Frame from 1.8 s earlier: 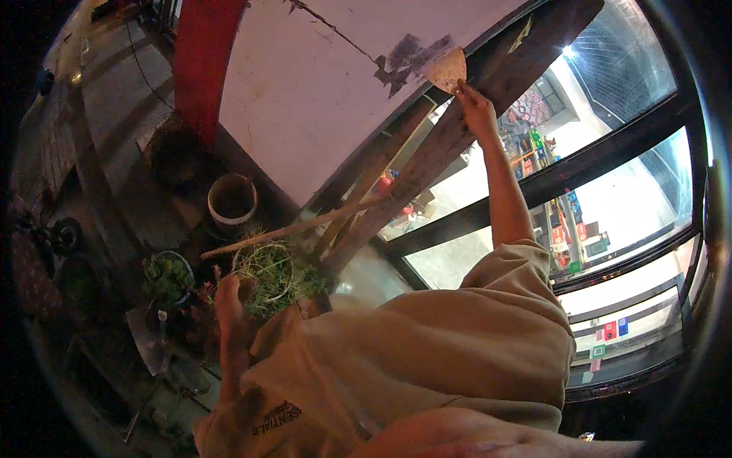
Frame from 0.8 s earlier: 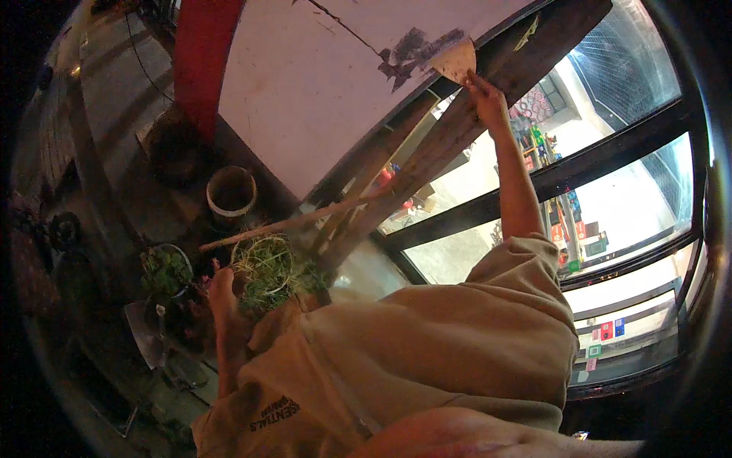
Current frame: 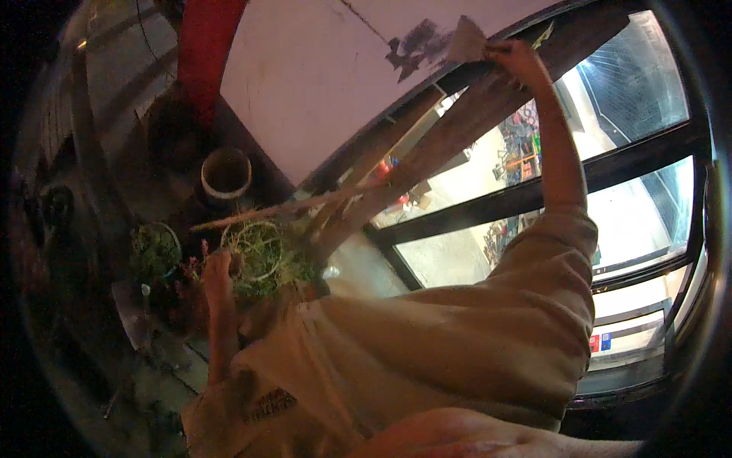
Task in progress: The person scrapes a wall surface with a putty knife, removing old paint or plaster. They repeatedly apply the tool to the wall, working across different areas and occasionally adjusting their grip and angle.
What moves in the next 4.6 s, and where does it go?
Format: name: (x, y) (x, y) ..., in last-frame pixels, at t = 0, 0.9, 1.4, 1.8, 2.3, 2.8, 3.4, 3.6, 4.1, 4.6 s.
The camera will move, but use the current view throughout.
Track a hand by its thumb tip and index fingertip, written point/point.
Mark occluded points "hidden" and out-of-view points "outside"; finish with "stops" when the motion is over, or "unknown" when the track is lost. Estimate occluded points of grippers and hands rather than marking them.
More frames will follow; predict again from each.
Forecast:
wide metal putty knife: (470, 45) (420, 63) (415, 65) (403, 86) (405, 108) (393, 104) (397, 105) (382, 88) (397, 86) (393, 79)
left hand: (229, 249)/(234, 251) (233, 249)/(237, 245) (238, 252)/(242, 249) (234, 259)/(238, 256) (222, 266)/(227, 263) (239, 264)/(242, 261) (223, 279)/(227, 276) (223, 271)/(227, 269) (219, 270)/(224, 267) (216, 280)/(217, 275)
right hand: (493, 53)/(493, 48) (436, 56)/(434, 48) (428, 62)/(427, 55) (423, 87)/(420, 80) (408, 134)/(406, 120) (396, 130)/(395, 121) (399, 125)/(393, 115) (390, 115)/(384, 106) (399, 112)/(393, 103) (394, 100)/(389, 92)

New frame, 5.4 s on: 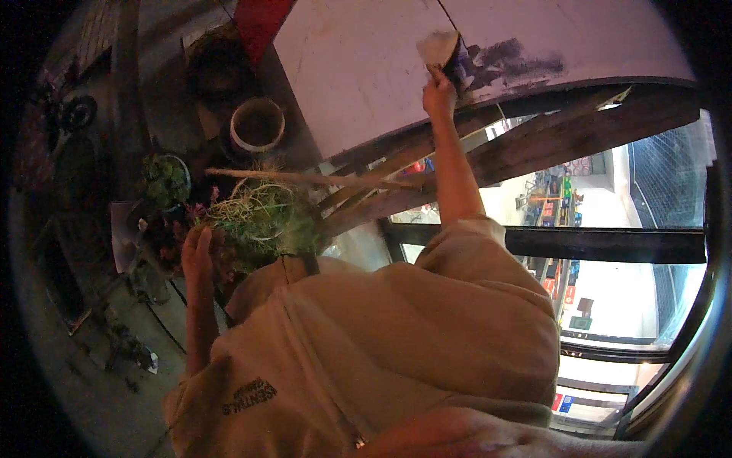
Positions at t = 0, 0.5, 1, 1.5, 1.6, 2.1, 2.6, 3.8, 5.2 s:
wide metal putty knife: (437, 54) (443, 75) (442, 62) (436, 85) (427, 83) (416, 78) (436, 64) (429, 68) (433, 71)
left hand: (205, 230)/(208, 226) (203, 228)/(207, 225) (208, 222)/(212, 217) (384, 125)/(377, 127) (403, 107)/(395, 112) (408, 86)/(402, 90) (426, 68)/(413, 75) (417, 76)/(409, 82) (426, 78)/(416, 81)
right hand: (429, 84)/(429, 75) (439, 95)/(438, 83) (436, 94)/(436, 84) (415, 113)/(417, 108) (411, 113)/(410, 107) (380, 154)/(385, 147) (350, 217)/(348, 218) (416, 87)/(424, 80) (440, 83)/(440, 88)

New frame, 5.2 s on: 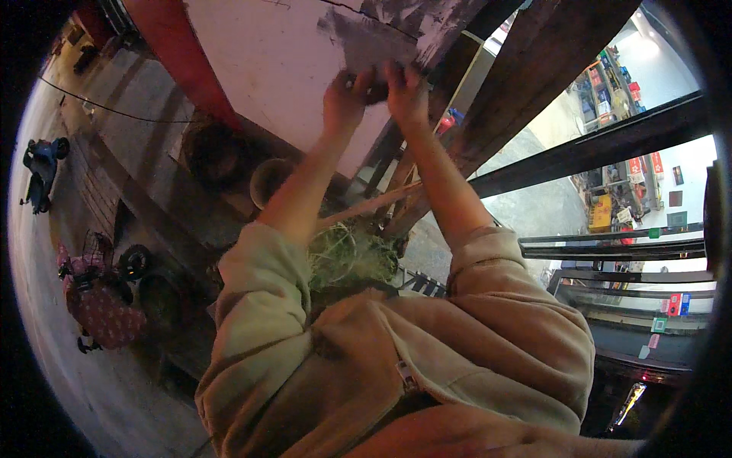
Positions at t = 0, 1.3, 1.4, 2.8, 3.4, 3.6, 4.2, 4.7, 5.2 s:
wide metal putty knife: (374, 53) (387, 36) (385, 41) (396, 44) (394, 77) (391, 95) (447, 115) (379, 189) (436, 127)
left hand: (372, 67)/(369, 74) (381, 43)/(378, 60) (377, 48)/(374, 65) (379, 66)/(371, 72) (382, 93)/(381, 99) (386, 110)/(386, 117) (442, 137)/(459, 146) (380, 197)/(388, 201) (433, 143)/(449, 142)
right hand: (388, 64)/(397, 65) (401, 37)/(407, 46) (398, 40)/(405, 48) (402, 59)/(403, 65) (401, 91)/(407, 93) (399, 104)/(405, 106) (447, 123)/(447, 126) (421, 205)/(418, 197) (459, 182)/(457, 147)

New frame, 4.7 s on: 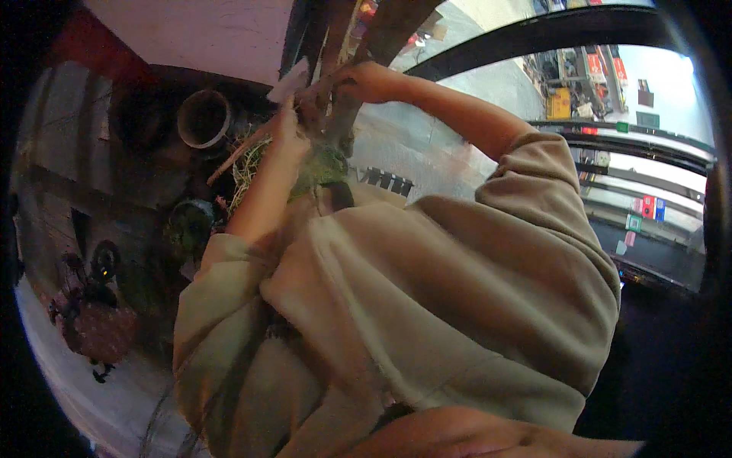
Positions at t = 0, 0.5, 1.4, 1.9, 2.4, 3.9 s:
wide metal putty knife: (292, 85) outside outside outside outside outside
left hand: (294, 92)/(304, 94) (335, 17)/(355, 12) outside outside outside outside
right hand: (343, 91)/(338, 84) (373, 49)/(363, 13) outside outside outside (337, 12)/outside

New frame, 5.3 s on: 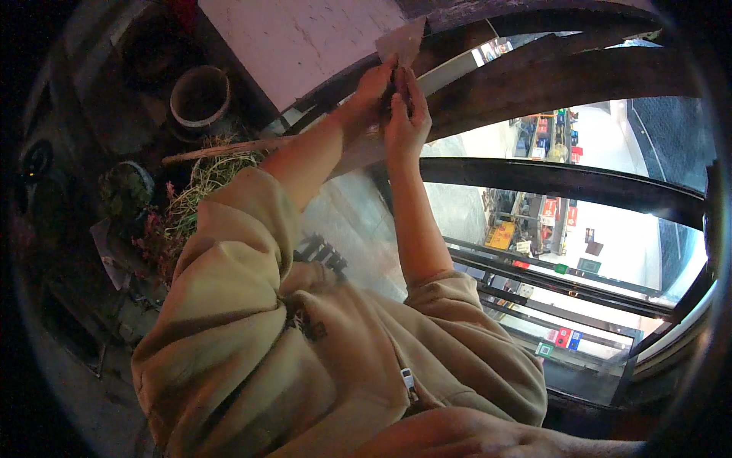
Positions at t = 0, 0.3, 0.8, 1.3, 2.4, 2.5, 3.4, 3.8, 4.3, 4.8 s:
wide metal putty knife: (400, 49) (403, 56) (386, 45) (395, 62) (373, 63) (377, 69) (360, 51) (352, 64) (352, 74) (339, 56)
left hand: (393, 58)/(409, 77) (391, 59)/(409, 82) (382, 56)/(397, 76) (389, 65)/(409, 89) (368, 69)/(373, 93) (368, 71)/(375, 93) (355, 59)/(366, 86) (346, 69)/(360, 96) (343, 76)/(353, 96) (335, 66)/(350, 82)
right hand: (401, 98)/(410, 74) (398, 100)/(405, 77) (388, 93)/(396, 69) (394, 106)/(398, 82) (369, 106)/(374, 84) (369, 109)/(374, 87) (358, 96)/(363, 74) (346, 107)/(351, 87) (345, 111)/(349, 90) (341, 100)/(343, 78)

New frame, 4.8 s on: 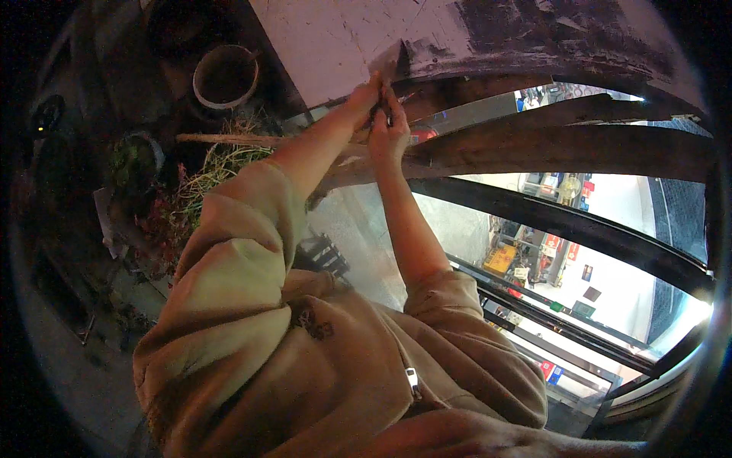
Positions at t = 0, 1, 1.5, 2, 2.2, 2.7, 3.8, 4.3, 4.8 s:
wide metal putty knife: (387, 66) (389, 73) (402, 61) (409, 45) (429, 65) (438, 63) (428, 67) (422, 84) (414, 59)
left hand: (379, 74)/(392, 95) (378, 69)/(390, 90) (389, 62)/(402, 89) (399, 53)/(411, 81) (408, 66)/(423, 90) (421, 64)/(439, 87) (415, 76)/(424, 104) (409, 83)/(417, 106) (400, 67)/(409, 93)
right hand: (383, 116)/(389, 93) (384, 115)/(387, 92) (399, 113)/(405, 90) (407, 98)/(414, 75) (420, 113)/(429, 89) (432, 112)/(436, 89) (421, 126)/(432, 103) (412, 133)/(423, 112) (408, 118)/(419, 97)

